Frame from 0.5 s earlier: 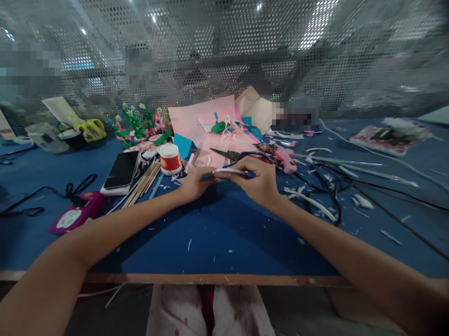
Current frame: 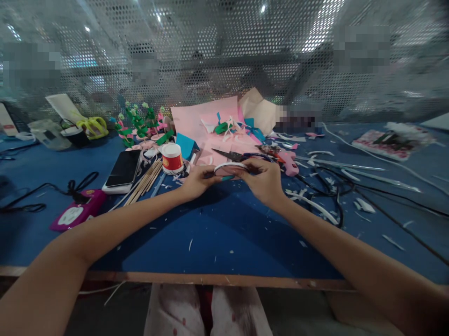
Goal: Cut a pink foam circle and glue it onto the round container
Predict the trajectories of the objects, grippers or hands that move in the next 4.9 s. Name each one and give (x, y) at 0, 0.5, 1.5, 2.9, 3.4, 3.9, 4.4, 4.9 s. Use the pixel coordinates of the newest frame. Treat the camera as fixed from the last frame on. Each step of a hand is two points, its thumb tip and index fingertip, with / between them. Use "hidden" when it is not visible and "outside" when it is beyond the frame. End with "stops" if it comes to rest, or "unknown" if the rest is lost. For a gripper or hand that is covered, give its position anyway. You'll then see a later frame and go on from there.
round container lid with pink foam circle: (230, 171) (226, 168) (224, 164) (231, 178) (229, 174) (229, 174) (231, 182) (228, 174)
left hand: (226, 181)/(230, 176) (228, 178)/(224, 177) (223, 172)/(218, 173) (228, 177)/(207, 182) (226, 172)/(208, 180) (226, 174)/(208, 180) (228, 181)/(210, 184) (225, 171)/(214, 178)
right hand: (230, 168)/(234, 172) (228, 166)/(238, 170) (225, 171)/(233, 182) (233, 164)/(249, 179) (230, 164)/(240, 175) (230, 166)/(241, 177) (227, 169)/(237, 177) (228, 165)/(247, 177)

